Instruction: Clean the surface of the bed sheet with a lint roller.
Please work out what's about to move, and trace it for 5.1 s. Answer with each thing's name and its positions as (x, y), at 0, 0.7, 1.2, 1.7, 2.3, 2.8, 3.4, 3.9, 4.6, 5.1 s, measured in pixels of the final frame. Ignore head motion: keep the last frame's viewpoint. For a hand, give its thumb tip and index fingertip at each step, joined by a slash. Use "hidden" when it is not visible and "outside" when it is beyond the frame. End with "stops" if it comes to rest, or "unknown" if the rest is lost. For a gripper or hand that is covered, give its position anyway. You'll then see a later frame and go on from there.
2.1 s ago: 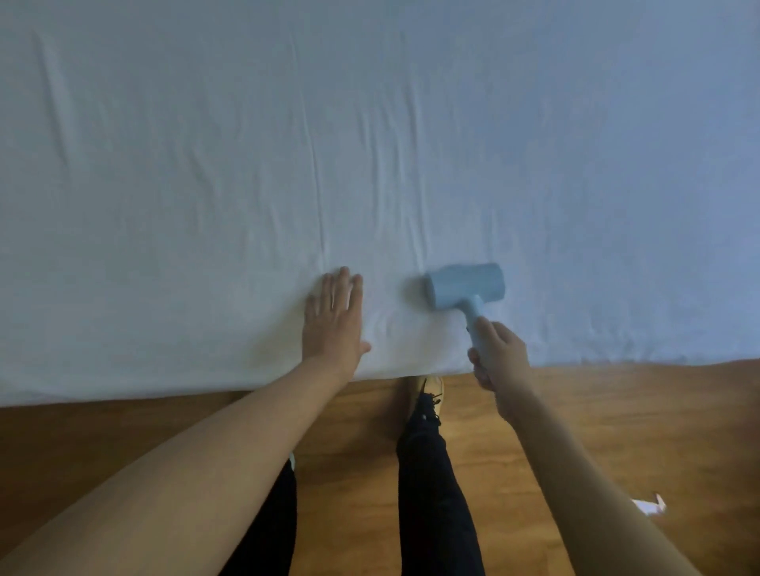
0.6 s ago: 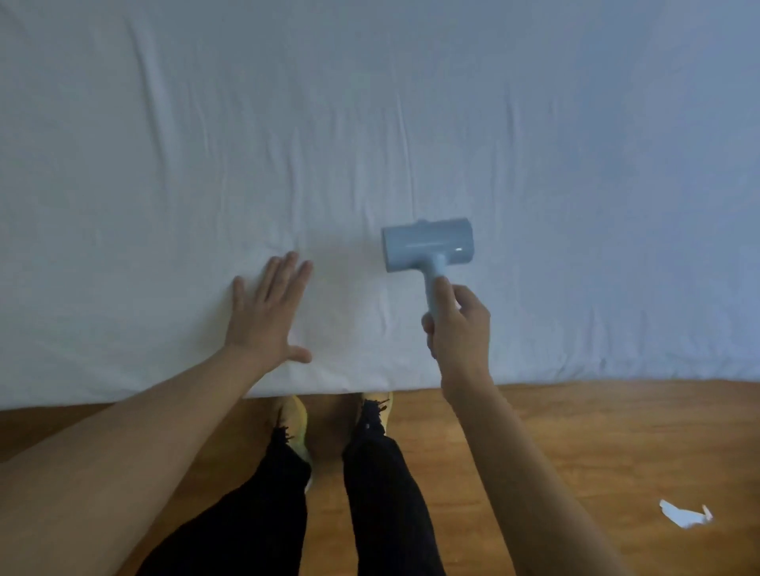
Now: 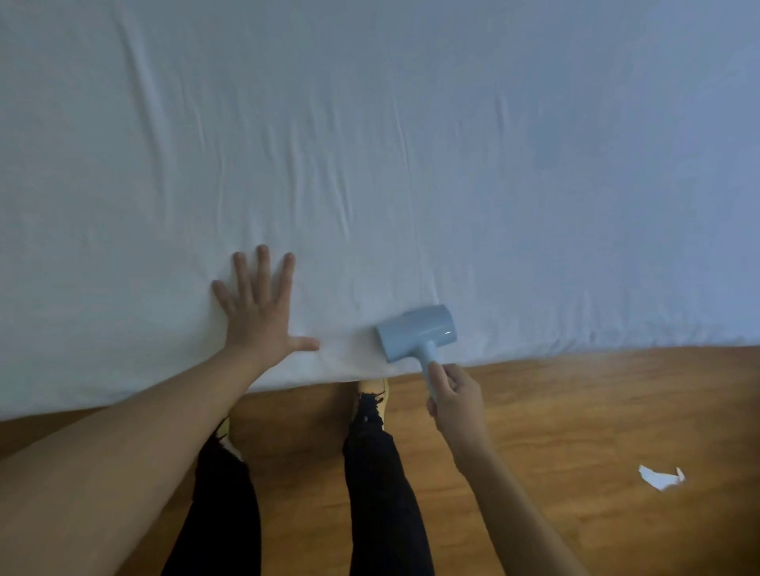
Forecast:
light blue lint roller: (418, 337) (316, 184) (319, 344) (162, 212) (86, 281) (53, 265) outside outside outside outside
left hand: (323, 345)/(284, 255) (210, 358)/(192, 279) (172, 352)/(141, 275) (88, 366)/(84, 310) (52, 348)/(12, 276) (28, 338)/outside outside outside outside outside
right hand: (431, 366)/(425, 386) (323, 202)/(317, 226) (320, 386)/(319, 412) (165, 222)/(164, 255) (90, 312)/(98, 346) (53, 300)/(61, 321) outside outside outside outside

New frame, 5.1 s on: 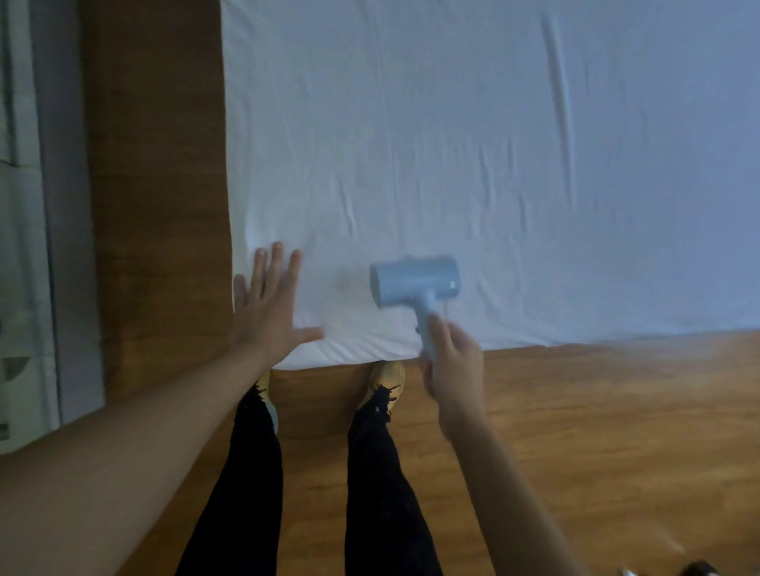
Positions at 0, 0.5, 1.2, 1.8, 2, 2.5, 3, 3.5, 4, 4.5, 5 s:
light blue lint roller: (416, 285) (379, 286) (565, 264) (293, 328) (329, 335) (407, 231) (303, 215) (365, 135) (300, 67) outside outside
left hand: (325, 331)/(292, 250) (272, 332)/(282, 264) (313, 212)/(396, 165) (307, 215)/(395, 178) (299, 203)/(381, 176) (262, 153)/(340, 153) (273, 69)/(350, 37) (252, 13)/(333, 21) outside outside outside
right hand: (429, 320)/(419, 346) (386, 316)/(386, 343) (555, 281)/(527, 273) (262, 340)/(240, 332) (306, 345)/(286, 326) (388, 236)/(361, 238) (274, 219)/(240, 206) (342, 139)/(326, 138) (265, 63)/(234, 54) outside outside

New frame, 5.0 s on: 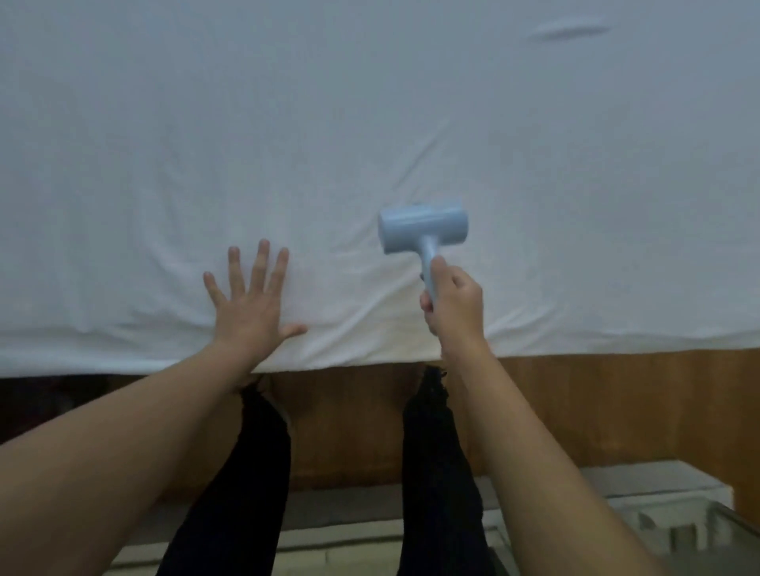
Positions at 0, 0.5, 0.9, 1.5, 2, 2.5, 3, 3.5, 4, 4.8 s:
light blue lint roller: (424, 232) (357, 318) (250, 181) (240, 342) outside (12, 339) outside outside outside outside
left hand: (310, 328)/(280, 250) (253, 334)/(230, 255) (252, 332)/(225, 257) (105, 286)/(68, 233) outside outside outside outside outside outside
right hand: (436, 261)/(423, 283) (364, 344)/(354, 363) (255, 202)/(253, 235) (241, 373)/(236, 401) outside (12, 370)/outside outside outside outside outside

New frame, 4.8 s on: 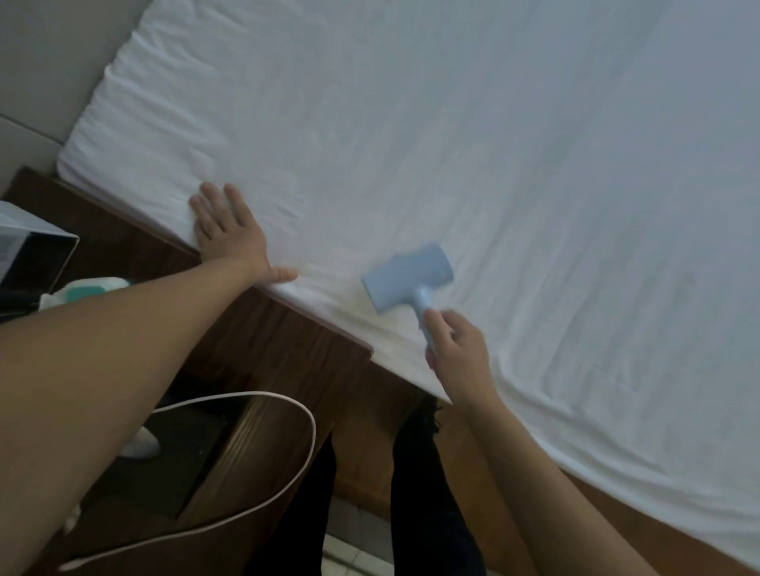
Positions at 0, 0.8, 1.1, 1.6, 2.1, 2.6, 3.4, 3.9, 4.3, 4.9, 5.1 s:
light blue lint roller: (410, 281) (447, 383) (391, 284) (463, 372) (400, 349) (484, 355) (420, 363) (505, 387) (505, 328) (600, 342) (569, 362)
left hand: (300, 274)/(223, 188) (308, 287)/(249, 201) (314, 296)/(251, 203) (312, 298)/(252, 204) (310, 293)/(258, 207) (311, 294)/(258, 207) (308, 294)/(259, 207) (410, 338)/(392, 247) (397, 341)/(388, 246) stops
right hand: (425, 311)/(423, 337) (458, 421)/(456, 450) (413, 304)/(413, 327) (486, 397)/(489, 417) (429, 354)/(437, 360) (512, 363)/(524, 374) (431, 393)/(429, 418) (508, 420)/(498, 444) (501, 350)/(484, 366) (596, 364)/(571, 369) (562, 384)/(540, 392)

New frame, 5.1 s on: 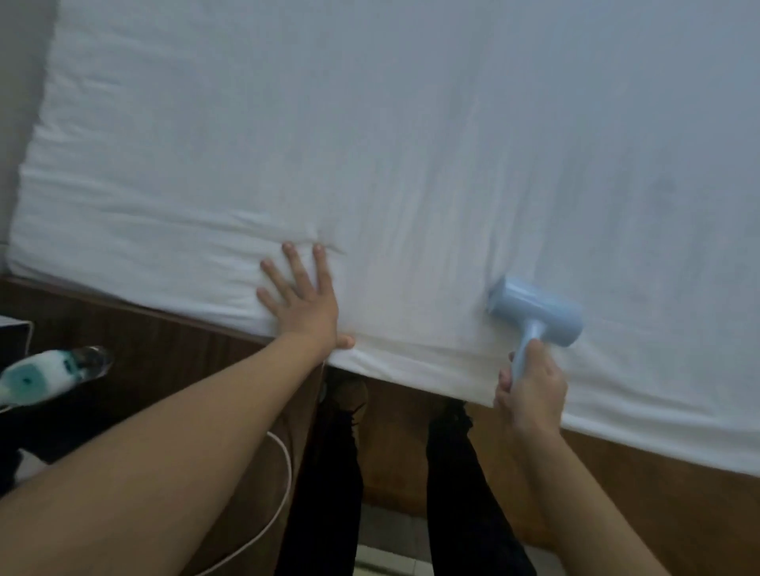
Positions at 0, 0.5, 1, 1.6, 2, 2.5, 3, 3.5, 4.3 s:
light blue lint roller: (533, 315) (394, 275) (318, 228) (371, 325) (230, 210) (362, 311) (195, 161) (277, 239) outside
left hand: (360, 337)/(310, 246) (221, 289)/(196, 244) (216, 296)/(152, 236) (215, 296)/(110, 257) (211, 299)/(111, 262) (213, 295)/(109, 264) (213, 293)/(108, 264) (167, 207)/(107, 168) (195, 101)/(168, 70)
right hand: (531, 341)/(511, 355) (403, 305)/(395, 339) (330, 250)/(337, 277) (385, 353)/(395, 387) (249, 225)/(271, 253) (375, 326)/(363, 325) (216, 175)/(223, 202) (269, 257)/(297, 284) outside

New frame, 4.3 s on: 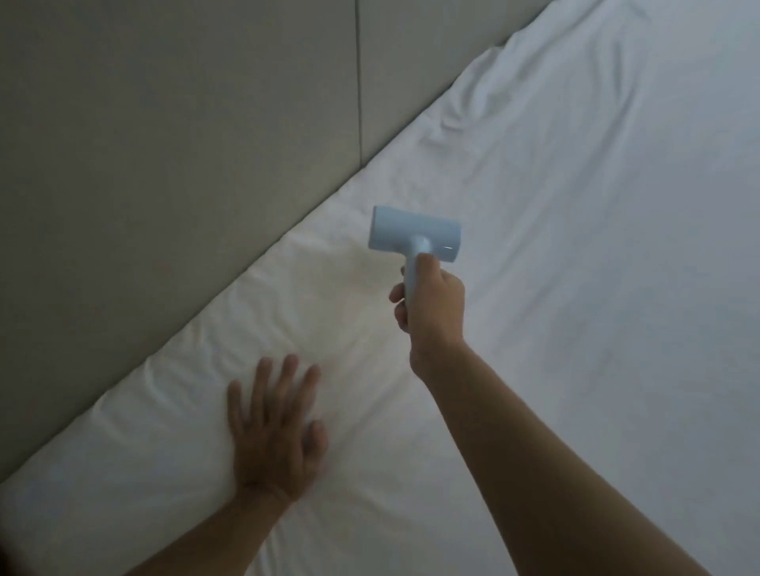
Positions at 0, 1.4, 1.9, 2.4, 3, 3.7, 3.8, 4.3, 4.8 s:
light blue lint roller: (416, 239) (551, 264) (741, 293) (666, 490) outside outside outside outside outside
left hand: (313, 415)/(307, 367) (446, 329)/(439, 283) (456, 338)/(481, 298) (556, 363)/(565, 321) (705, 434)/(707, 391) (744, 475)/(751, 425) (745, 475)/(752, 425) outside outside
right hand: (422, 252)/(397, 277) (543, 281)/(521, 299) (733, 311)/(707, 326) (683, 524)/(640, 558) outside outside outside outside outside

